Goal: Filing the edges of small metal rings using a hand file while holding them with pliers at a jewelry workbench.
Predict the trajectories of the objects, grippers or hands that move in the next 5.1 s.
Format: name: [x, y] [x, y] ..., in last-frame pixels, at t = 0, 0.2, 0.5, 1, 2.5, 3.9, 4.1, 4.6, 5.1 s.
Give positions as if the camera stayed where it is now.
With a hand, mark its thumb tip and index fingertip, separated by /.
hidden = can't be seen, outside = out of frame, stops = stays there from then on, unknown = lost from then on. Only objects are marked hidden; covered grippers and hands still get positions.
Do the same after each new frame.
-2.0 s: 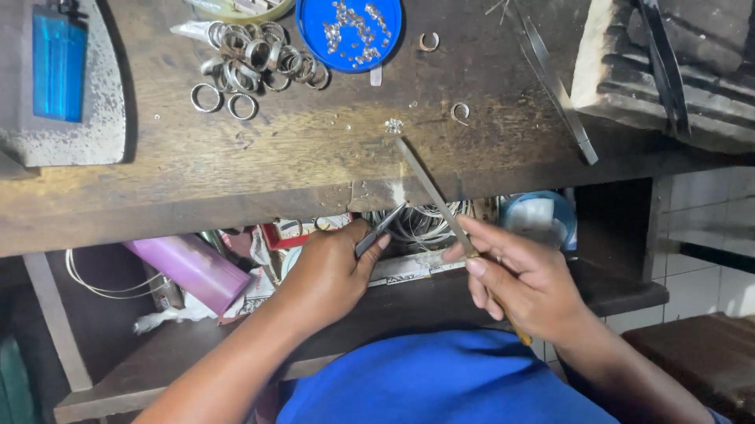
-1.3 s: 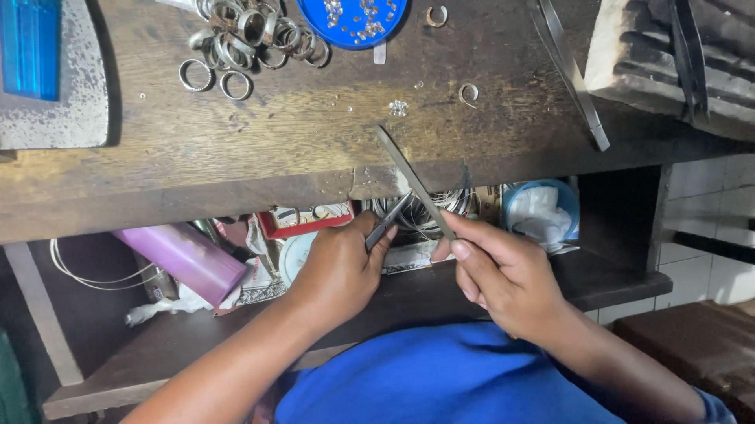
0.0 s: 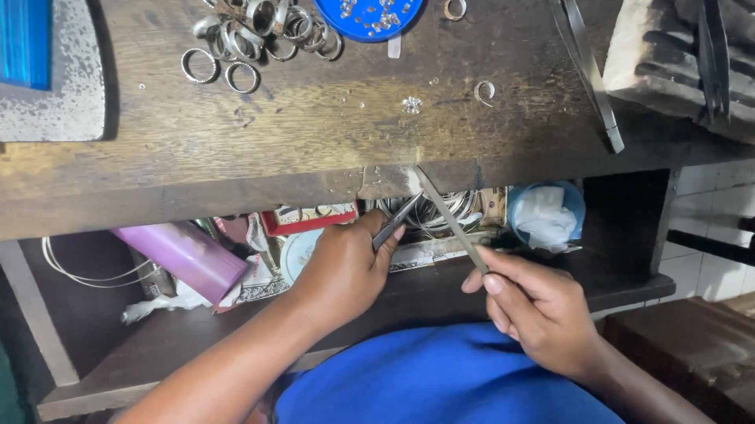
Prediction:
flat hand file with wooden handle: [471, 251] [440, 206] [467, 247] [459, 196] [471, 215] [450, 228] [449, 225] [477, 150] [437, 202]
dark needle-nose pliers: [389, 228] [389, 229] [389, 229] [388, 255] [376, 229] [379, 228] [378, 227] [379, 230] [391, 259]
left hand: [397, 235]/[393, 231] [397, 234]/[384, 243] [398, 235]/[390, 239] [405, 264]/[388, 272] [388, 235]/[365, 249] [387, 225]/[375, 246] [388, 224]/[373, 249] [399, 236]/[379, 254] [407, 269]/[390, 268]
right hand: [493, 282]/[473, 244] [462, 244]/[451, 201] [487, 282]/[472, 241] [457, 250]/[468, 189] [490, 259]/[484, 212] [468, 250]/[448, 223] [470, 250]/[449, 222] [511, 195]/[493, 153] [448, 252]/[448, 190]

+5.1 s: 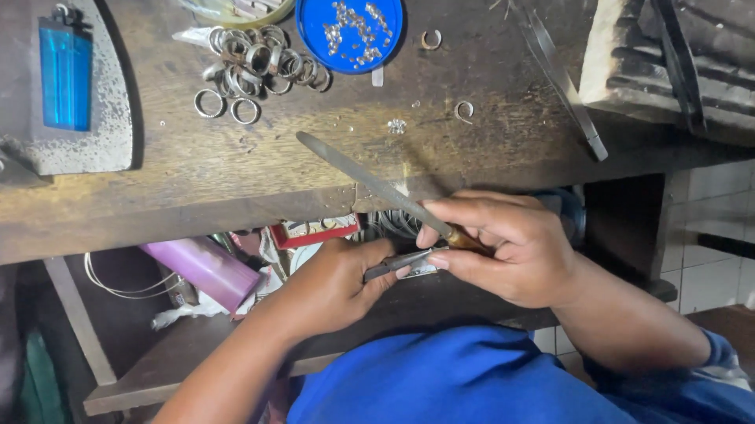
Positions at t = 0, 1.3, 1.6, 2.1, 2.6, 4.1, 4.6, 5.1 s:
flat hand file with wooden handle: [419, 213] [426, 216] [425, 213] [456, 216] [432, 227] [424, 211] [437, 208] [436, 218]
dark needle-nose pliers: [386, 267] [386, 268] [386, 266] [378, 237] [382, 239] [383, 239] [388, 269] [391, 272]
left hand: [401, 276]/[385, 275] [406, 278]/[397, 271] [406, 273]/[385, 276] [391, 242]/[370, 257] [393, 243]/[378, 254] [397, 246]/[377, 262] [405, 281]/[386, 285] [408, 289]/[393, 286]
right hand: [432, 259]/[427, 203] [432, 252]/[434, 205] [433, 251]/[435, 200] [480, 258]/[466, 209] [456, 258]/[439, 219] [447, 244]/[432, 210] [440, 256]/[447, 206] [434, 261]/[444, 216]

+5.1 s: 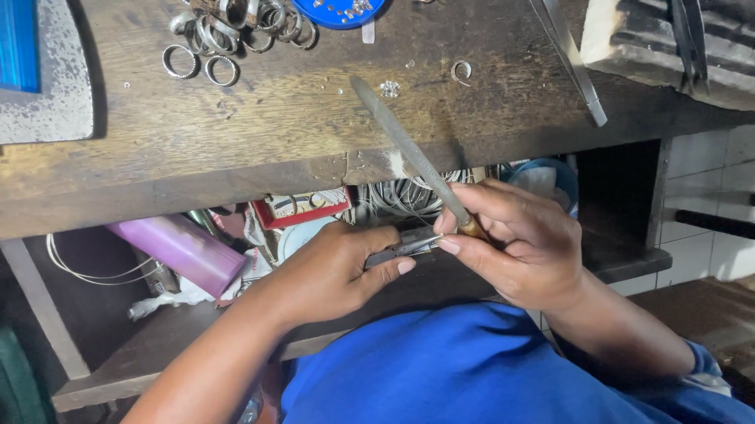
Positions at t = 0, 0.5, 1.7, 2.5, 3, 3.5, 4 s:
flat hand file with wooden handle: [441, 190] [442, 165] [433, 199] [457, 230] [458, 229] [459, 131] [418, 193]
dark needle-nose pliers: [390, 251] [381, 231] [374, 217] [375, 218] [375, 218] [373, 220] [380, 245]
left hand: [410, 267]/[393, 265] [396, 238]/[382, 248] [380, 223]/[367, 230] [382, 223]/[374, 229] [383, 222]/[371, 232] [389, 224]/[371, 241] [401, 251]/[385, 255]
right hand: [438, 236]/[450, 187] [446, 219]/[459, 161] [456, 226]/[437, 190] [482, 259]/[461, 223] [482, 256]/[459, 221] [493, 171]/[474, 116] [440, 232]/[430, 176]

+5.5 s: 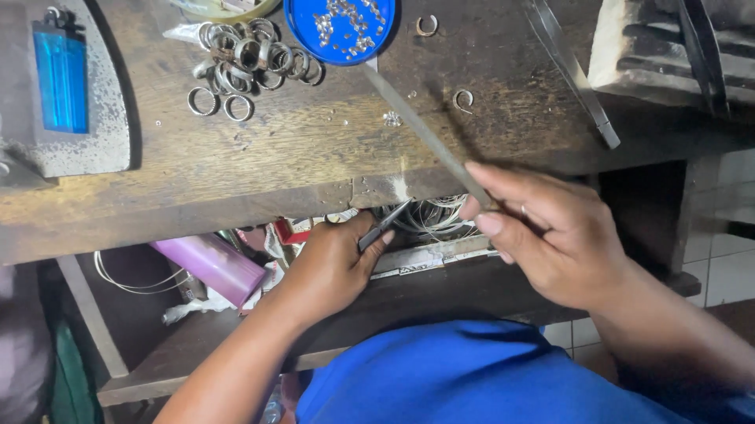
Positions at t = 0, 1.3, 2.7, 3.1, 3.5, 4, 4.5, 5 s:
flat hand file with wooden handle: [462, 177] [435, 198] [438, 192] [477, 256] [445, 230] [543, 201] [533, 132] [547, 150]
dark needle-nose pliers: [375, 232] [381, 253] [380, 249] [377, 235] [377, 235] [361, 232] [319, 213] [328, 215]
left hand: [388, 237]/[371, 252] [396, 260]/[380, 267] [394, 258]/[378, 265] [389, 240]/[374, 253] [388, 239]/[375, 252] [384, 238]/[362, 254] [359, 226]/[351, 234] [367, 228]/[355, 240]
right hand: [485, 222]/[474, 167] [444, 249]/[443, 189] [436, 238]/[445, 183] [504, 280]/[478, 246] [471, 259]/[448, 223] [552, 232]/[542, 194] [570, 163]/[552, 143] [466, 283]/[458, 285]

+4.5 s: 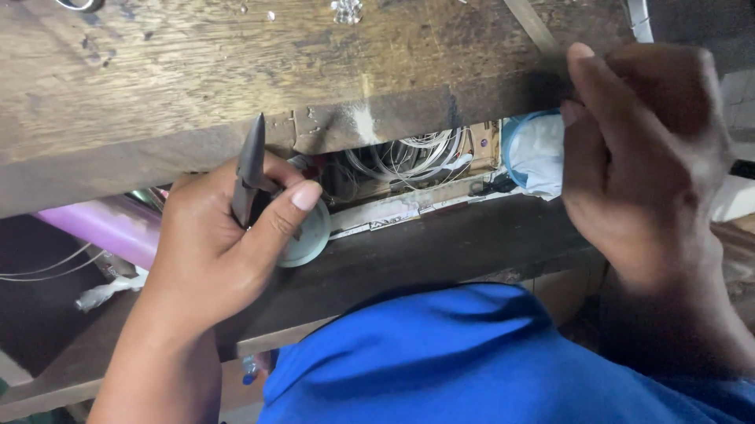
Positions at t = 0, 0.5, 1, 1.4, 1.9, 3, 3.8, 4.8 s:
flat hand file with wooden handle: [550, 47] [592, 95] stops
dark needle-nose pliers: [249, 177] [262, 179] [266, 184] [267, 188] [273, 192] [270, 195] [258, 217] [2, 15]
left hand: [310, 191]/[300, 203] [320, 195]/[306, 211] [318, 198]/[305, 219] [314, 200]/[300, 216] [316, 200]/[307, 213] [317, 195]/[309, 205] [323, 227]/[309, 243] [151, 50]/[174, 100]
right hand: [596, 92]/[576, 63] [449, 249]/[439, 251] [453, 211]/[449, 211] [447, 207]/[455, 211] [453, 206]/[452, 208] outside/[419, 1] outside/[431, 29] outside

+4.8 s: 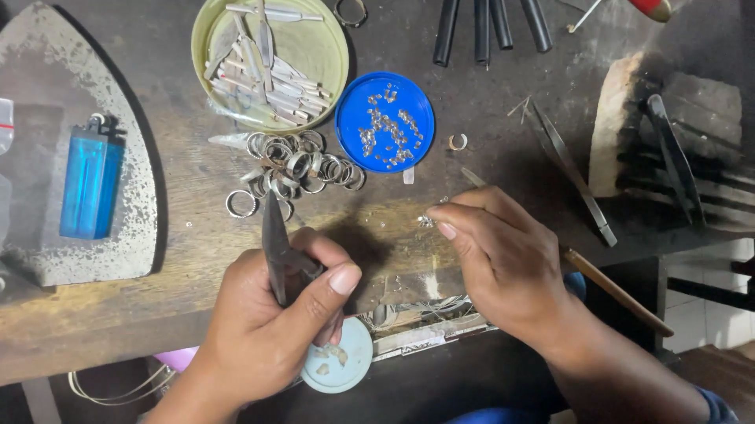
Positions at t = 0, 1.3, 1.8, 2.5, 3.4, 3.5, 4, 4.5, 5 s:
dark needle-nose pliers: [278, 253] [276, 246] [281, 250] [283, 255] [411, 332] [413, 333] [415, 335] [399, 327] [399, 324]
left hand: [351, 272]/[348, 293] [347, 272]/[344, 292] [348, 273]/[344, 293] [352, 277]/[351, 297] [438, 340]/[427, 325] [440, 340]/[427, 327] [442, 341]/[429, 324] [433, 338]/[421, 307] [425, 340]/[412, 326]
right hand: [450, 226]/[437, 212] [455, 226]/[430, 229] [409, 224]/[395, 223] [428, 235]/[423, 227] [525, 224]/[504, 227] [526, 226]/[503, 225] [520, 232]/[508, 249] [507, 248]/[500, 251] [493, 264]/[488, 239]

